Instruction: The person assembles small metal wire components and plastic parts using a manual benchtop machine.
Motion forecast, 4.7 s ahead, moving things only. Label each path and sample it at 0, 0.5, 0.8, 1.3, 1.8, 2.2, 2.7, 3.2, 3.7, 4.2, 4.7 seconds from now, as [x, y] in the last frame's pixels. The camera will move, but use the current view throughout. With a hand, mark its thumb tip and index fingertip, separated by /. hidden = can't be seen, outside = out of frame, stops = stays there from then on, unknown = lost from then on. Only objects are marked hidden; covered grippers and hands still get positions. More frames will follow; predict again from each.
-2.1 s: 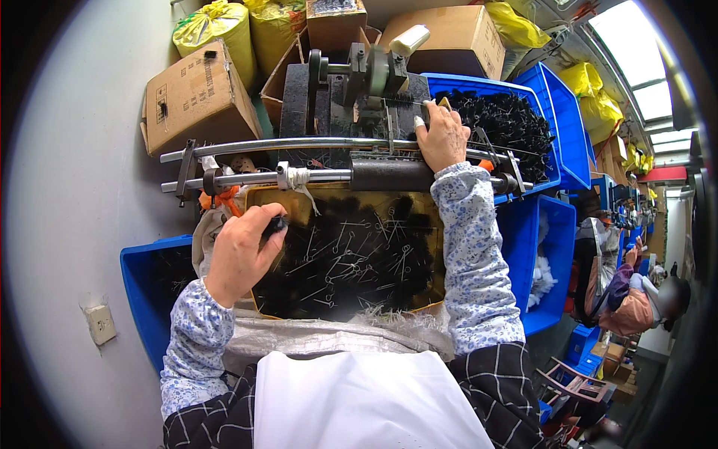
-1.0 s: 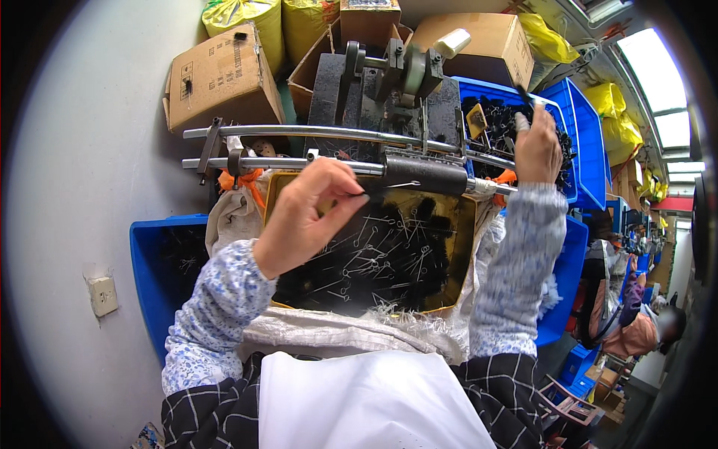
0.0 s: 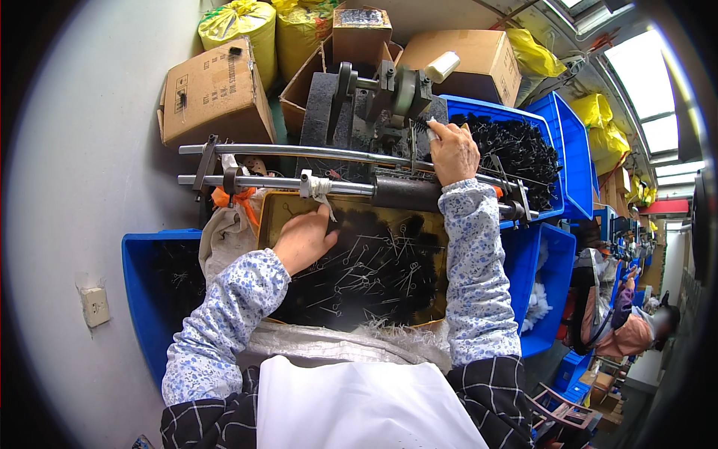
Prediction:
sliding machine carriage with dark sleeve: [413, 193] [414, 193] [393, 190] [414, 191] [415, 193] [415, 193] [415, 193] [408, 193] [399, 192] [416, 193] [416, 193]
black wire-handled brush: [424, 126] [425, 123] [410, 120] [429, 124] hidden hidden hidden hidden hidden hidden hidden
black wire-handled brush: hidden hidden hidden [295, 235] [349, 213] [432, 131] [420, 120] [424, 122] [415, 123] hidden hidden
black wire-handled brush: hidden hidden hidden hidden hidden hidden hidden [298, 223] [300, 207] [369, 215] [433, 129]
left hand: [334, 235]/[322, 216] [320, 241]/[326, 216] [298, 254]/[308, 223] [298, 242]/[296, 223] [346, 226]/[345, 207] [317, 254]/[326, 233] [304, 264]/[320, 240] [299, 233]/[311, 212] [294, 208]/[303, 186] [350, 222]/[351, 208] [336, 230]/[333, 211]
right hand: [434, 133]/[432, 121] [439, 140]/[448, 120] [422, 140]/[433, 126] [440, 143]/[449, 127] [469, 157]/[467, 143] [441, 141]/[441, 132] [432, 129]/[428, 118] [437, 140]/[446, 125] [428, 140]/[438, 124] [506, 129]/[507, 126] [446, 142]/[443, 130]

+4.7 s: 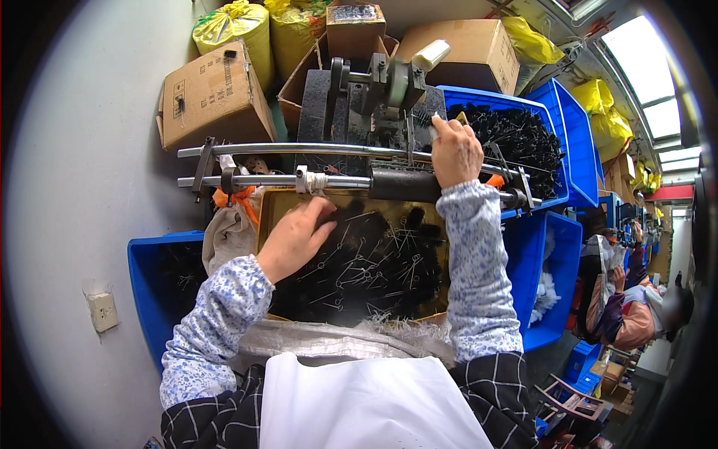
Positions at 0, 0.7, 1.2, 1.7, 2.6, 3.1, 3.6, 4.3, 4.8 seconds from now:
sliding machine carriage with dark sleeve: [412, 184] [412, 184] [364, 181] [412, 183] [411, 185] [411, 185] [406, 184] stops
black wire-handled brush: [424, 119] [415, 113] [385, 111] [425, 114] hidden hidden hidden hidden hidden
black wire-handled brush: hidden hidden hidden [332, 231] [416, 116] [410, 111] [417, 114] [418, 113] hidden
black wire-handled brush: hidden hidden hidden hidden hidden hidden [314, 232] [334, 212] [377, 190]
left hand: [332, 225]/[329, 206] [338, 249]/[340, 233] [338, 254]/[344, 236] [335, 246]/[341, 217] [329, 228]/[352, 205] [330, 245]/[344, 225] [305, 246]/[324, 213] [318, 222]/[321, 197] [366, 210]/[366, 182]
right hand: [438, 132]/[435, 119] [432, 125]/[429, 106] [399, 126]/[405, 115] [449, 118]/[448, 112] [429, 124]/[427, 112] [425, 121]/[418, 109] [430, 133]/[441, 116] [439, 127]/[441, 116] [401, 183]/[404, 171]

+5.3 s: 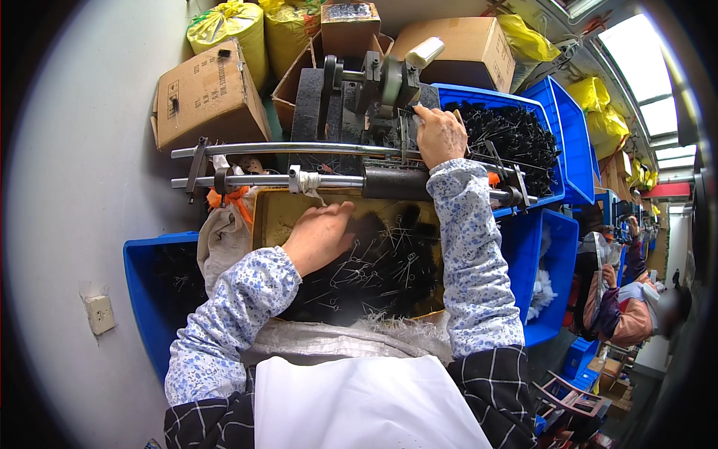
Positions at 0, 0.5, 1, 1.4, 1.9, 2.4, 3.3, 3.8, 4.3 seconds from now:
sliding machine carriage with dark sleeve: [405, 183] [405, 183] [361, 181] [406, 182] [405, 184] [405, 184] [380, 182] [409, 181] [405, 182]
black wire-handled brush: [408, 112] [413, 111] [382, 110] [416, 112] hidden hidden hidden hidden hidden
black wire-handled brush: hidden [331, 235] [298, 217] [306, 204] [374, 191] [412, 112] [396, 110] [419, 112] hidden
black wire-handled brush: hidden hidden hidden hidden hidden [376, 233] [327, 216] [316, 201] [379, 195]
left hand: [350, 236]/[349, 210] [330, 244]/[332, 223] [302, 231]/[299, 208] [303, 217]/[303, 193] [368, 207]/[372, 178] [369, 238]/[377, 219] [327, 230]/[333, 206] [308, 209]/[311, 192] [368, 206]/[366, 188]
right hand: [424, 119]/[419, 109] [432, 125]/[430, 102] [396, 124]/[406, 108] [431, 128]/[437, 117] [425, 166]/[426, 148] [425, 124]/[423, 111] [411, 126]/[420, 110] [432, 129]/[440, 114] [455, 142]/[457, 126]

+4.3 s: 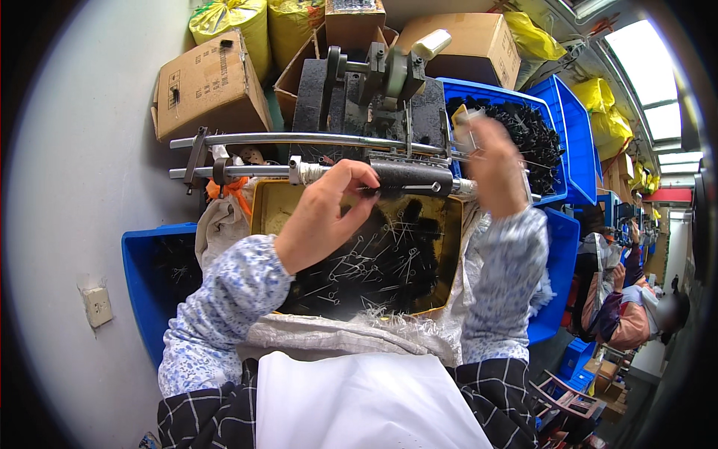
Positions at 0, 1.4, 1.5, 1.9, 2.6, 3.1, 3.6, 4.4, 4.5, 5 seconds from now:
sliding machine carriage with dark sleeve: [411, 176] [411, 175] [408, 176] [370, 175] [412, 178] [412, 178] [412, 178] [376, 180] [406, 182] [414, 177]
black wire-handled brush: [384, 189] [426, 106] [423, 106] [393, 104] hidden hidden hidden hidden hidden hidden
black wire-handled brush: hidden [309, 210] [306, 208] [306, 201] [366, 198] [421, 108] [416, 103] [397, 108] [422, 110] [513, 99]
black wire-handled brush: hidden hidden hidden hidden hidden hidden [340, 237] [306, 207] [309, 201] [363, 195]
left hand: [371, 200]/[370, 181] [309, 224]/[314, 204] [307, 223]/[310, 203] [301, 219]/[305, 196] [353, 210]/[359, 192] [321, 250]/[329, 224] [335, 251]/[344, 232] [304, 222]/[311, 204] [298, 213]/[304, 199] [350, 208]/[358, 192]
right hand: [463, 137]/[465, 120] [440, 126]/[451, 111] [437, 124]/[447, 108] [408, 120]/[417, 105] [502, 120]/[503, 107] [439, 116]/[433, 105] [432, 111]/[423, 98] [412, 124]/[422, 108] [433, 129]/[445, 113] [521, 121]/[523, 109]

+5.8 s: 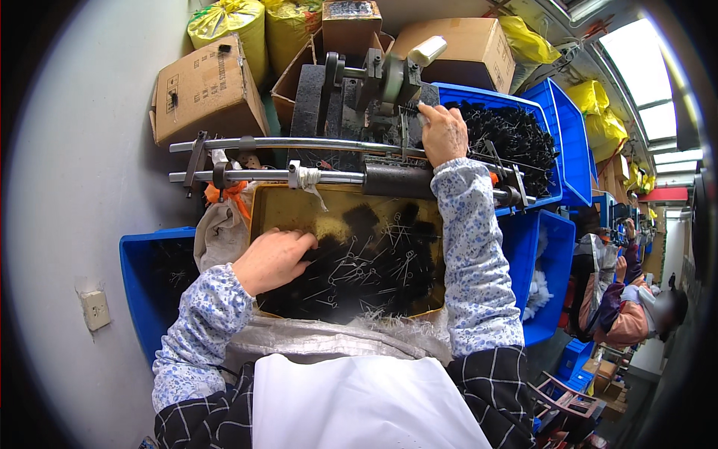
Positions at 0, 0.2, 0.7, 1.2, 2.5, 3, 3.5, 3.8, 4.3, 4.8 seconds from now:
sliding machine carriage with dark sleeve: [406, 181] [406, 181] [371, 179] [407, 180] [407, 182] [407, 182] [407, 182] [407, 182] [360, 178] [403, 181]
black wire-handled brush: [411, 111] [411, 110] [391, 108] [416, 110] hidden hidden hidden hidden hidden hidden
black wire-handled brush: hidden [306, 241] [299, 214] [302, 202] [414, 110] [410, 110] [409, 109] [417, 112] [382, 109] [421, 112]
black wire-handled brush: hidden hidden hidden hidden hidden [324, 233] [354, 223] [330, 220] [299, 216] [307, 194]
left hand: [302, 266]/[309, 247] [302, 252]/[308, 234] [292, 230]/[303, 203] [288, 215]/[299, 191] [328, 261]/[336, 237] [332, 246]/[343, 207] [358, 230]/[359, 165] [338, 232]/[344, 167] [310, 231]/[306, 195] [303, 204]/[303, 182]
right hand: [424, 116]/[420, 107] [425, 119]/[417, 107] [405, 122]/[414, 109] [433, 126]/[437, 116] [429, 118]/[423, 105] [427, 116]/[421, 104] [429, 117]/[413, 104] [428, 128]/[437, 103] [394, 123]/[406, 106] [442, 117]/[443, 110]

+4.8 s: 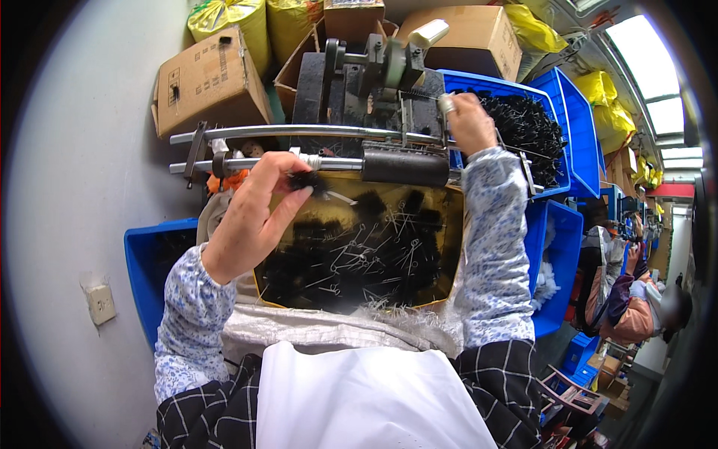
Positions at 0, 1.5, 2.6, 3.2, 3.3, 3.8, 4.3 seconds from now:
sliding machine carriage with dark sleeve: [406, 167] [416, 169] [416, 169] [416, 169] [416, 169] [360, 163] [405, 164]
black wire-handled brush: [310, 183] [442, 88] hidden hidden hidden hidden hidden
black wire-handled brush: hidden [315, 229] [422, 98] [417, 95] [424, 99] [382, 95] [420, 95]
black wire-handled brush: hidden hidden hidden hidden [303, 238] [315, 217] [318, 199]
left hand: [302, 192]/[302, 169] [304, 240]/[303, 218] [323, 255]/[328, 229] [303, 258]/[303, 238] [300, 247]/[302, 231] [316, 227]/[321, 206] [306, 207]/[304, 191]
right hand: [445, 104]/[447, 97] [484, 92]/[481, 92] [439, 107]/[435, 96] [433, 105]/[424, 92] [439, 111]/[442, 93] [395, 109]/[404, 92] [444, 101]/[448, 97]

